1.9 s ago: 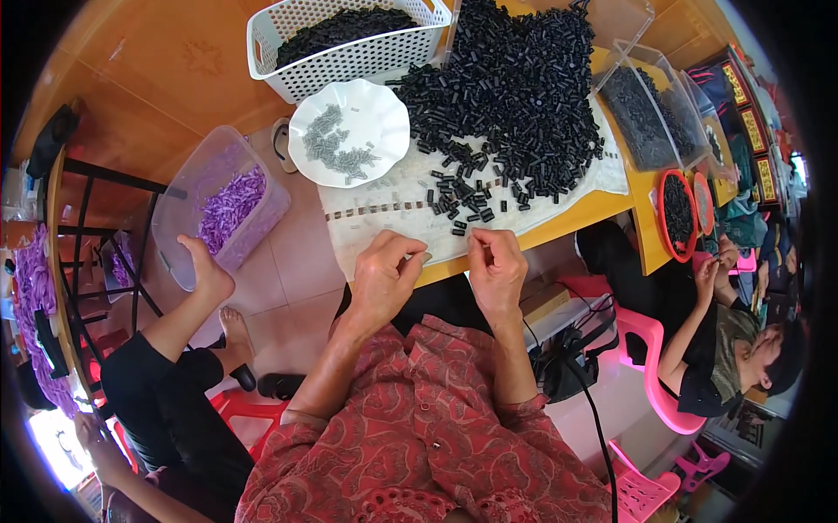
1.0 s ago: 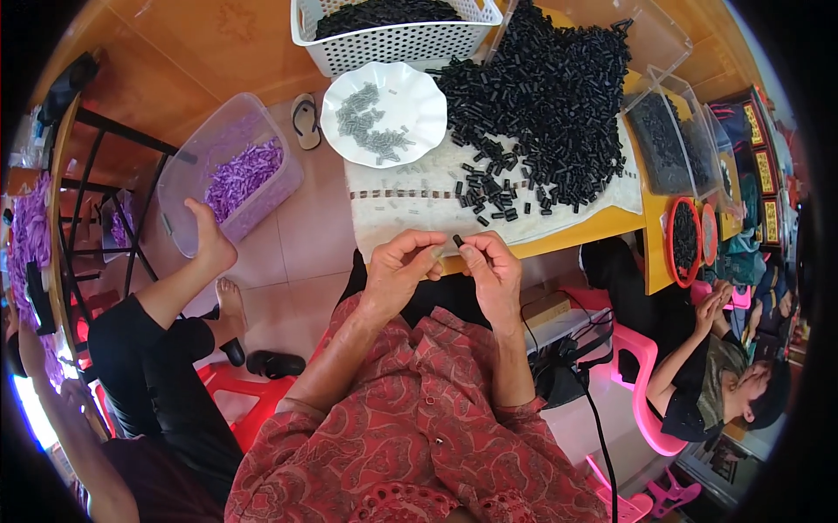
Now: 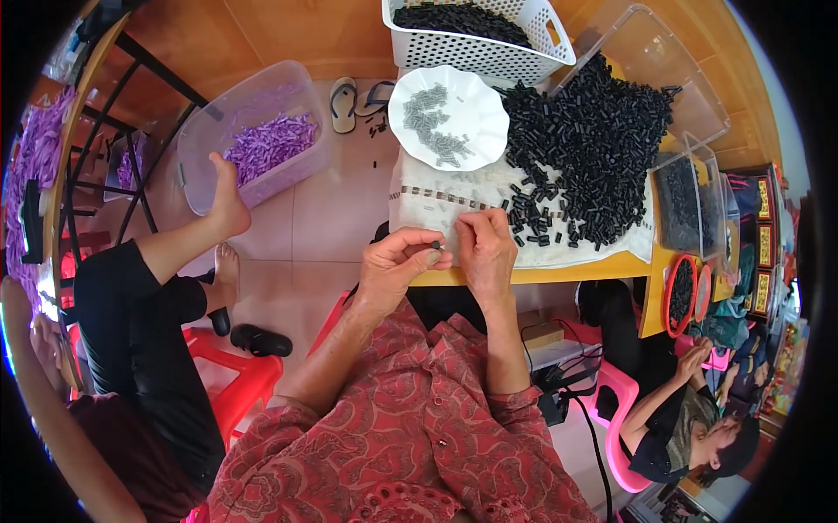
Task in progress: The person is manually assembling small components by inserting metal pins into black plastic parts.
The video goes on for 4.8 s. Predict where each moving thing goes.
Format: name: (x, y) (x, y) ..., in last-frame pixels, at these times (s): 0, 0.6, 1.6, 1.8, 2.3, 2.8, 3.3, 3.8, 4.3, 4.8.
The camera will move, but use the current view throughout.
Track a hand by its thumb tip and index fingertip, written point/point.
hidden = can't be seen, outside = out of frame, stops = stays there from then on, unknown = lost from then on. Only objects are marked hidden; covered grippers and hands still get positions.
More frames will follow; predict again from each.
black plastic barrel piece: (436, 245) (432, 244) (443, 253) (438, 254) (440, 256) (446, 260) stops
small black plastic plunger: (519, 241) (519, 241) (519, 241) (519, 241) (519, 241) (519, 241) (519, 241) (519, 241) (519, 241) (501, 246)
tiny metal spring: hidden (463, 251) (448, 261) (442, 259) hidden hidden hidden hidden hidden hidden
right hand: (465, 226)/(467, 219) (472, 249)/(477, 248) (456, 260)/(460, 260) (452, 260)/(458, 264) (448, 265)/(455, 270) (503, 257)/(506, 253) (535, 233)/(539, 230) (528, 229)/(537, 220) (527, 238)/(532, 229) (501, 254)/(505, 242)

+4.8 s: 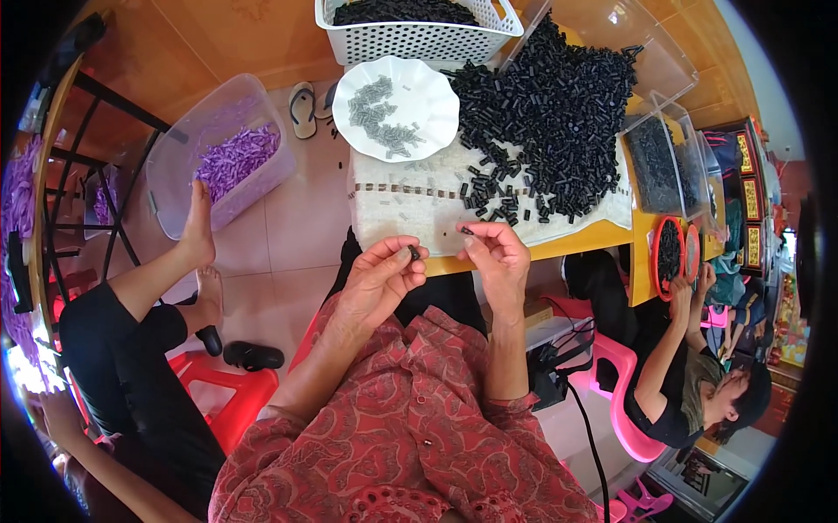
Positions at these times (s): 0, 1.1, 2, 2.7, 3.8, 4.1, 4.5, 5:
small black plastic plunger: (466, 231) (431, 243) (420, 265) (417, 263) (413, 262) stops
right hand: (468, 240)/(470, 227) (436, 252)/(436, 238) (430, 270)/(427, 259) (426, 268)/(423, 259) (423, 272)/(423, 262) (421, 272)/(421, 262) (416, 272)/(420, 262) (412, 272)/(417, 261)

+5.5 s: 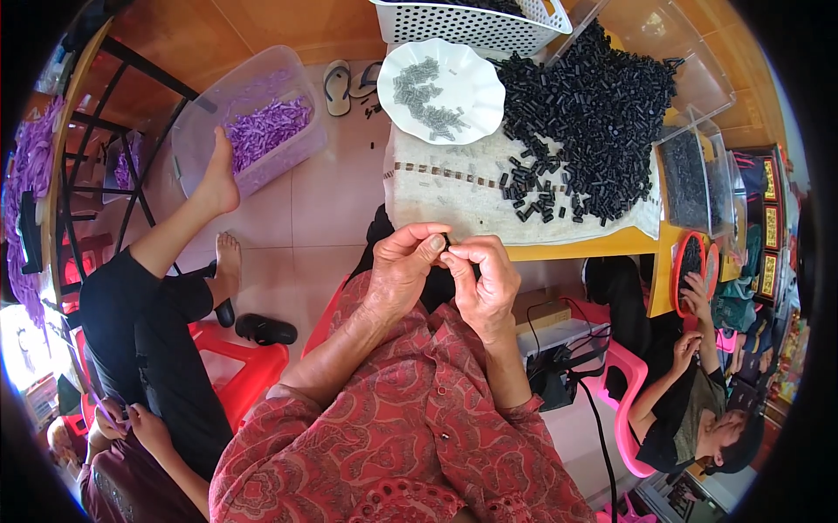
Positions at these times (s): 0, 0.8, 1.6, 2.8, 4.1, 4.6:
black plastic barrel piece: (446, 242) (450, 247) (450, 248) (449, 243) (459, 252) (458, 257)
left hand: (434, 239)/(443, 226) (437, 244)/(447, 223) (438, 246)/(446, 216) (433, 242)/(440, 228) (450, 272)/(462, 228) (452, 276)/(458, 233)

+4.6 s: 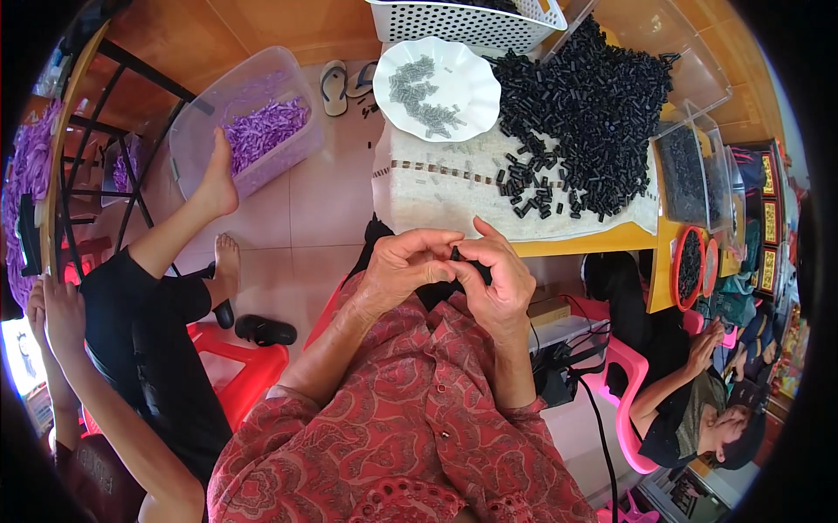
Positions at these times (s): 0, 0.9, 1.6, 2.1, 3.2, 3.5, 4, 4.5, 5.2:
black plastic barrel piece: (456, 254) (448, 236) hidden hidden hidden hidden hidden hidden hidden
black plastic barrel piece: hidden hidden hidden hidden hidden hidden hidden (497, 196) (472, 235)
tiny metal spring: hidden hidden hidden hidden (464, 231) (483, 235) (484, 233) (486, 232) (484, 240)
left hand: (450, 273)/(455, 230) (439, 243)/(451, 225) outside (433, 189)/(434, 181) (461, 237)/(469, 224) (472, 217)/(477, 208) (486, 180)/(496, 169) (490, 206)/(495, 192) (466, 246)/(473, 226)
right hand: (452, 257)/(465, 248) (456, 252)/(461, 239) (467, 246)/(470, 240) (482, 240)/(485, 234) (477, 247)/(478, 236) (488, 242)/(491, 238) (482, 239)/(488, 237) (489, 242)/(491, 238) (491, 248)/(491, 242)

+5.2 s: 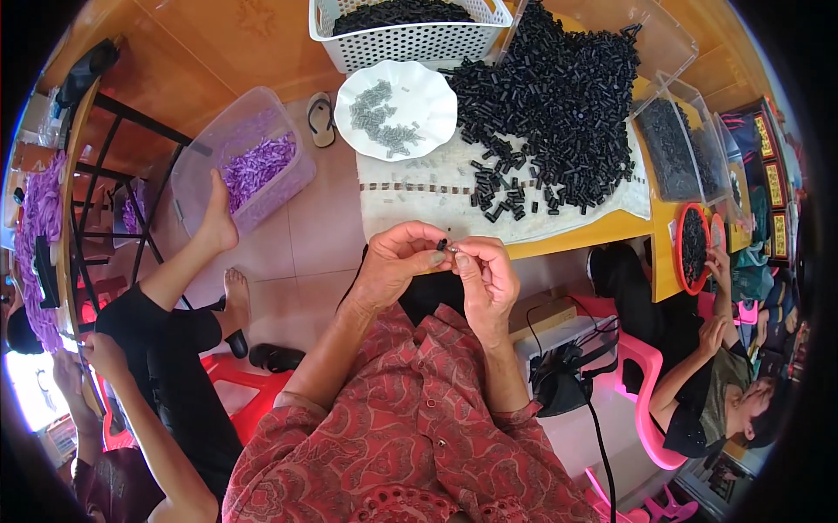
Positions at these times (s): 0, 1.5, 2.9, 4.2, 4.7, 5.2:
black plastic barrel piece: (443, 245) (435, 257) (428, 257) stops
left hand: (437, 256)/(442, 236) (428, 261)/(438, 249) (420, 257)/(434, 248) stops
right hand: (461, 256)/(460, 249) (448, 264)/(451, 260) (440, 263)/(442, 259) (521, 210)/(520, 201) (517, 202)/(514, 189) (524, 198)/(526, 190)

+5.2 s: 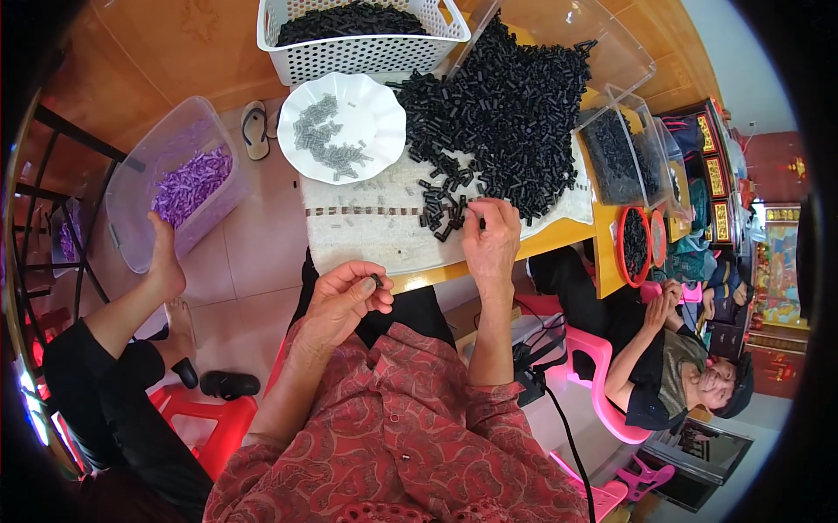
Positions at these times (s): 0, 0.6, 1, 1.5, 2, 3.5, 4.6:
thin black plastic piece: hidden hidden (432, 208) (314, 248) hidden hidden hidden
left hand: (367, 280)/(381, 271) (372, 280)/(384, 269) (369, 280)/(381, 271) (383, 301)/(397, 293) (370, 292)/(383, 286) stops
right hand: (471, 215)/(474, 207) (466, 199)/(467, 194) (440, 196)/(439, 198) (330, 241)/(326, 235) (323, 194)/(319, 185) (498, 188)/(492, 176) (493, 184)/(485, 171)

